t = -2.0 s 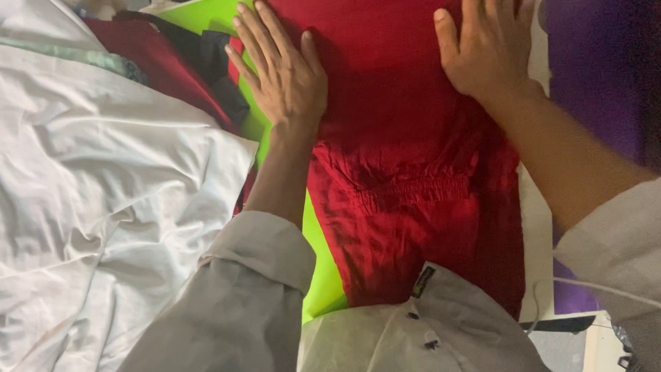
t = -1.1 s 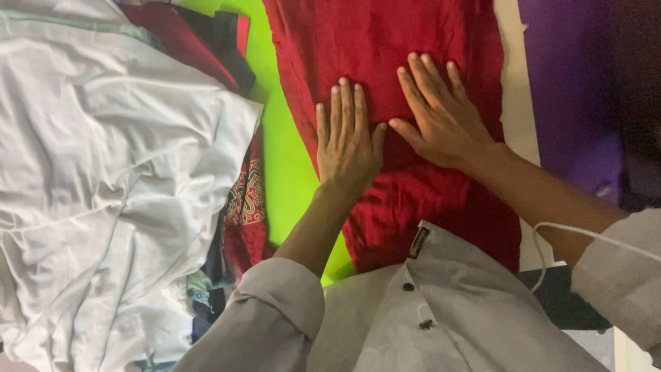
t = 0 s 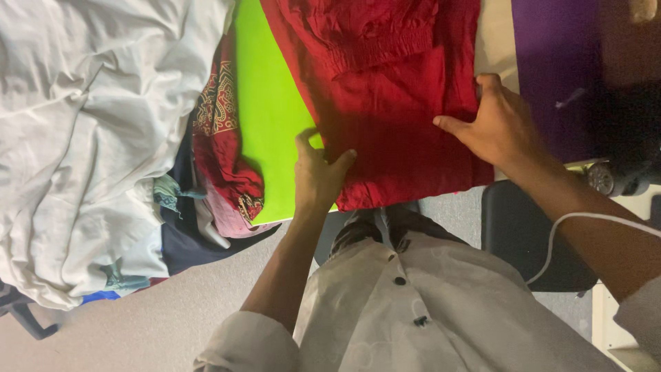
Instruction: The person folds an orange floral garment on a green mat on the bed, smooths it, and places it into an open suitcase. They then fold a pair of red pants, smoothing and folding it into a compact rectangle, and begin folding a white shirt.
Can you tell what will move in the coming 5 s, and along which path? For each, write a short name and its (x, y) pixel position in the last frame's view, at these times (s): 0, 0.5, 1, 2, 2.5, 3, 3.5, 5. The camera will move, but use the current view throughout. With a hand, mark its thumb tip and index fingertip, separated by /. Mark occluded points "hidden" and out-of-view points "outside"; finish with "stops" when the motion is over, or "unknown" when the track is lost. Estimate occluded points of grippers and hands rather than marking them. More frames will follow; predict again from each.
red pants: (387, 88) (384, 84) (389, 97) (392, 96) (389, 70) (388, 47) (382, 38) (385, 21)
left hand: (354, 153)/(317, 132) (372, 216)/(354, 207) (380, 226)/(371, 201) (356, 159)/(360, 143) (341, 97)/(321, 86) (338, 71)/(355, 70) (371, 76)/(377, 65) (350, 8)/outside
right hand: (437, 125)/(484, 77) (447, 159)/(470, 153) (446, 192)/(454, 179) (462, 142)/(449, 122) (439, 84)/(445, 57) (451, 38)/(446, 18) (420, 43)/(419, 35) (454, 10)/outside

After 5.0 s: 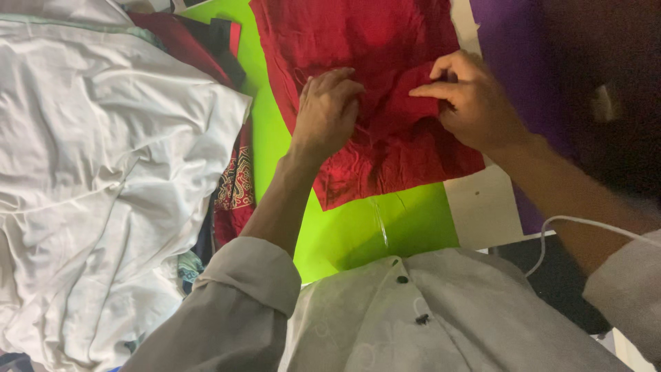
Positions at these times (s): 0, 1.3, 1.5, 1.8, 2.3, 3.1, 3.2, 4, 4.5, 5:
red pants: (382, 93) (379, 92) (379, 90) (379, 86) (375, 68) (372, 70) (371, 74) (361, 62) (368, 82) (369, 107)
left hand: (352, 100)/(359, 86) (414, 42)/(407, 45) (408, 28)/(412, 24) (408, 39)/outside (325, 24)/(332, 32) outside outside (353, 98)/(322, 57) (380, 187)/(366, 135) (359, 194)/(362, 161)
right hand: (443, 102)/(417, 92) (413, 40)/(421, 6) (421, 30)/(425, 2) outside outside outside outside (376, 101)/(377, 49) (401, 191)/(391, 123) (417, 194)/(396, 148)

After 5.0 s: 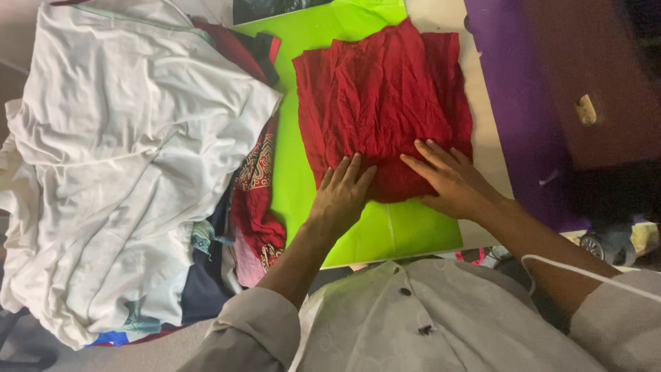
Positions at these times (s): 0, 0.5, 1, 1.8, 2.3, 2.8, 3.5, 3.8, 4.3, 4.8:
red pants: (382, 116) (383, 117) (385, 113) (388, 88) (383, 91) stops
left hand: (366, 198)/(372, 166) (365, 196)/(369, 169) (361, 185)/(359, 146) (338, 64)/(325, 81) (378, 84)/(359, 55) (314, 85)/(291, 65) (341, 85)/(324, 59) (382, 94)/(374, 62) (373, 99)/(362, 63) (362, 110)/(336, 76)
right hand: (421, 201)/(404, 155) (436, 187)/(423, 163) (443, 157)/(444, 132) (432, 49)/(440, 50) (400, 76)/(405, 47) (410, 82)/(425, 49) (410, 80)/(420, 50) (389, 89)/(388, 62) (395, 88)/(402, 56) (409, 95)/(427, 59)

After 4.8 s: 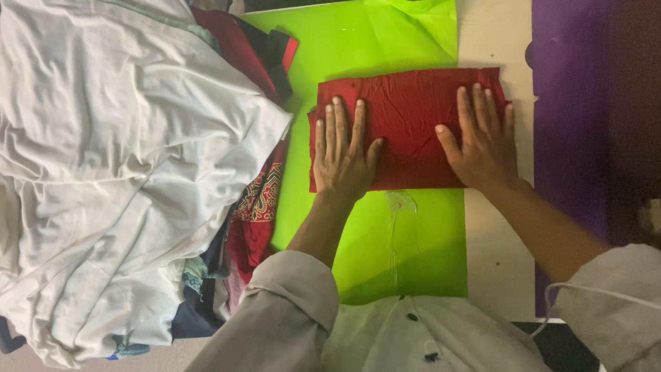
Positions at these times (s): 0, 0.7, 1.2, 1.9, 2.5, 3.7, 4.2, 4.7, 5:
left hand: (383, 140)/(358, 99) (373, 146)/(351, 107) (409, 156)/(398, 112) (407, 147)/(394, 100) (413, 137)/(396, 92) (401, 156)/(384, 115) (407, 151)/(383, 109) (368, 136)/(329, 97) (408, 157)/(392, 111)
right hand: (439, 129)/(467, 87) (449, 131)/(470, 93) (427, 144)/(448, 101) (421, 137)/(432, 97) (423, 133)/(441, 89) (419, 161)/(428, 119) (422, 150)/(439, 105) (448, 141)/(467, 99) (419, 154)/(430, 110)

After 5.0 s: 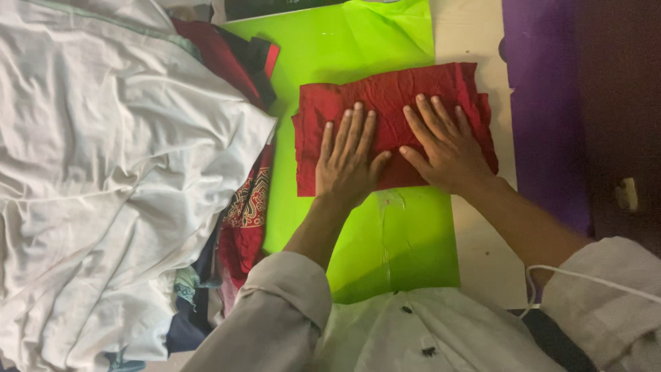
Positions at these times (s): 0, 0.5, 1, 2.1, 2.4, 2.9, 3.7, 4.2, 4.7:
red pants: (393, 128) (393, 128) (393, 128) (396, 150) (396, 152) (402, 161) (612, 219) outside outside
left hand: (393, 154)/(374, 109) (351, 147)/(315, 112) (341, 175)/(306, 149) (350, 148)/(300, 118) (368, 152)/(304, 132) (353, 153)/(355, 153) (521, 164)/(508, 106) outside outside
right hand: (404, 150)/(412, 107) (430, 144)/(454, 101) (445, 165)/(496, 129) (443, 168)/(462, 133) (444, 162)/(467, 131) (451, 172)/(473, 126) (647, 244)/outside outside outside

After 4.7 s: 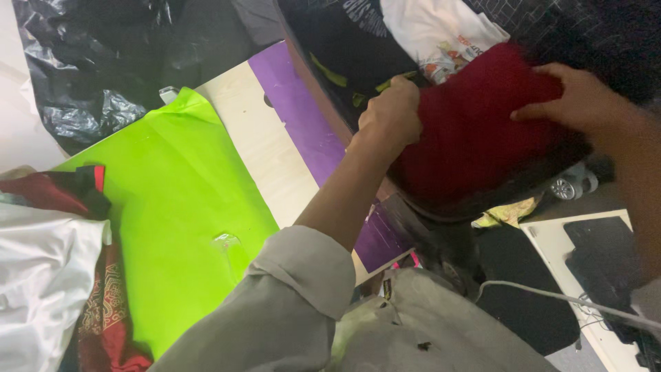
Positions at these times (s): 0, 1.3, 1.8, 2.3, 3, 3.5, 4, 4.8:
red pants: (480, 124) (440, 145) hidden hidden hidden hidden hidden hidden
white shirt: (41, 289) (41, 289) (41, 289) outside (86, 272) (172, 228) (118, 216) (105, 217)
left hand: (406, 126)/(394, 97) (159, 210)/(143, 197) (91, 272)/(92, 264) (62, 243)/(61, 235) (62, 277)/(27, 265) (153, 315)/(130, 303) (110, 243)/(94, 218) (26, 145)/(42, 145)
right hand: (517, 121)/(539, 73) (295, 147)/(293, 86) (235, 235)/(227, 204) (169, 242)/(125, 194) (250, 144)/(253, 139) (230, 242)/(190, 198) (118, 271)/(131, 224) (159, 176)/(173, 152)

